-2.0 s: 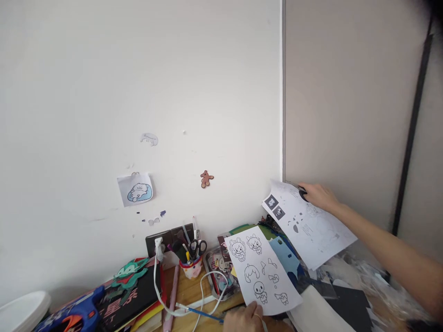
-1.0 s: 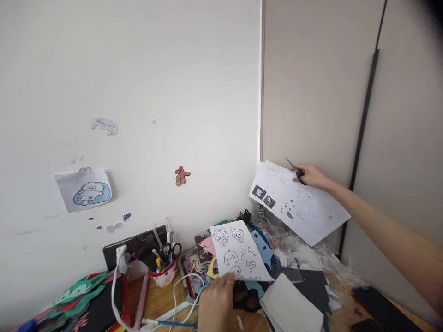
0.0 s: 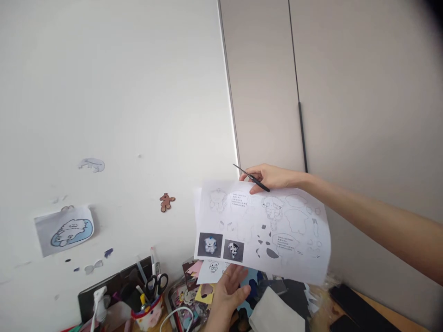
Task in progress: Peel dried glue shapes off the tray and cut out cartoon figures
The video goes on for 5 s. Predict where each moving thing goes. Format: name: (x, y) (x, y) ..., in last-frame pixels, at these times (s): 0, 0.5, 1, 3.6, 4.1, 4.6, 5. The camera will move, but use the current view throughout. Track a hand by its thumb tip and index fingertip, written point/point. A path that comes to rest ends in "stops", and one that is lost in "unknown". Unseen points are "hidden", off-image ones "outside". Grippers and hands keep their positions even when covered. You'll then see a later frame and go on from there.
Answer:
black-handled scissors: (253, 179) (238, 187) (221, 187) (264, 146) (266, 148) (269, 151) (268, 153)
template sheet with two dog photos: (262, 231) (253, 253) (242, 264) (279, 180) (280, 182) (283, 186) (284, 188)
template sheet with blue cat drawings: hidden hidden hidden (248, 284) (243, 292) (227, 308) (223, 310)
left hand: (243, 279)/(237, 261) (233, 298)/(229, 287) (219, 304)/(223, 307) (213, 313)/(218, 308) (201, 316)/(207, 310) (175, 313)/(182, 308) (173, 314)/(179, 307)
right hand: (251, 193)/(242, 184) (237, 204)/(224, 194) (222, 202)/(210, 195) (268, 148)/(258, 141) (274, 152)/(262, 143) (278, 156)/(264, 145) (273, 156)/(261, 147)

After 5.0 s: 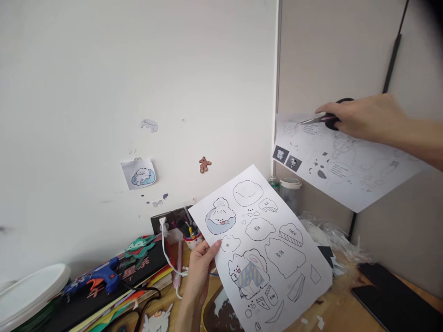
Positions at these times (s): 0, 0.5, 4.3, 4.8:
black-handled scissors: (328, 118) (327, 121) (341, 95) (356, 112)
template sheet with two dog photos: (339, 160) (340, 162) (313, 143) (318, 155)
template sheet with blue cat drawings: (260, 249) (260, 250) (242, 255) (243, 256)
left hand: (222, 241)/(224, 239) (222, 241)/(223, 240) (205, 236)/(206, 234) (203, 235)/(205, 234)
right hand: (335, 121)/(320, 110) (331, 123)/(317, 115) (323, 111)/(322, 93) unknown

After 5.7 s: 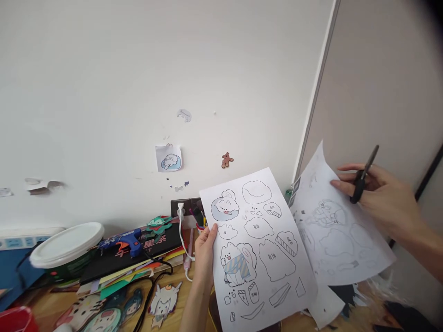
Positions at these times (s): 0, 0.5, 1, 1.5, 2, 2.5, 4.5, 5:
black-handled scissors: (363, 177) (340, 176) (315, 195) (304, 200) (303, 202) (305, 207) hidden hidden
template sheet with two dog photos: (336, 226) (313, 222) (331, 255) (333, 278) (322, 273) (312, 275) (232, 258) (245, 261)
template sheet with blue cat drawings: (256, 251) (265, 250) (264, 250) (258, 248) (262, 219) (262, 225) hidden hidden
left hand: (219, 225)/(220, 226) (219, 225)/(221, 224) (218, 225)/(217, 221) (212, 223)/(210, 220) (222, 223)/(224, 220) (229, 227)/(229, 224) (194, 235)/(195, 222) (197, 229)/(198, 214)
right hand: (330, 181)/(337, 169) (309, 184)/(311, 172) (295, 199)/(296, 187) (289, 199)/(285, 198) (284, 202)/(289, 197) (289, 211)/(290, 203) unknown

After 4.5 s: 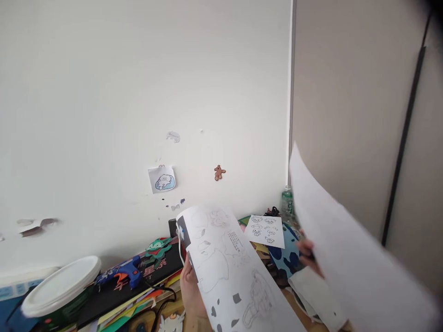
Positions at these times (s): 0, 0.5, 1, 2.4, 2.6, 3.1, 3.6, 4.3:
black-handled scissors: hidden hidden (312, 212) (344, 153) (366, 141) (379, 136) (343, 154) (289, 191)
template sheet with two dog photos: (232, 272) (246, 273) (213, 240) (268, 254) (258, 233) (249, 227) (251, 235) (262, 273)
template sheet with blue cat drawings: hidden hidden (275, 248) (287, 180) (302, 165) (311, 162) (294, 191) (276, 234)
left hand: (192, 253)/(193, 240) (194, 247)/(195, 232) (202, 240)/(204, 228) (251, 260)/(237, 240) (247, 257)/(234, 238) (240, 253)/(228, 235) (242, 254)/(229, 237) (243, 254)/(232, 241)

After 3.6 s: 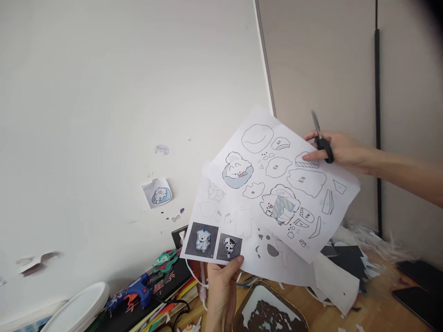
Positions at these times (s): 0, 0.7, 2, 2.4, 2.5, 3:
black-handled scissors: (321, 141) (280, 184) hidden hidden hidden (274, 198)
template sheet with two dog photos: (249, 232) (265, 267) hidden hidden hidden (251, 218)
template sheet with blue cat drawings: (284, 183) (274, 227) hidden hidden hidden (252, 214)
left hand: (243, 253)/(229, 239) (243, 253)/(233, 241) (191, 252)/(188, 250) unknown
right hand: (302, 158)/(303, 145) (272, 194)/(266, 184) unknown

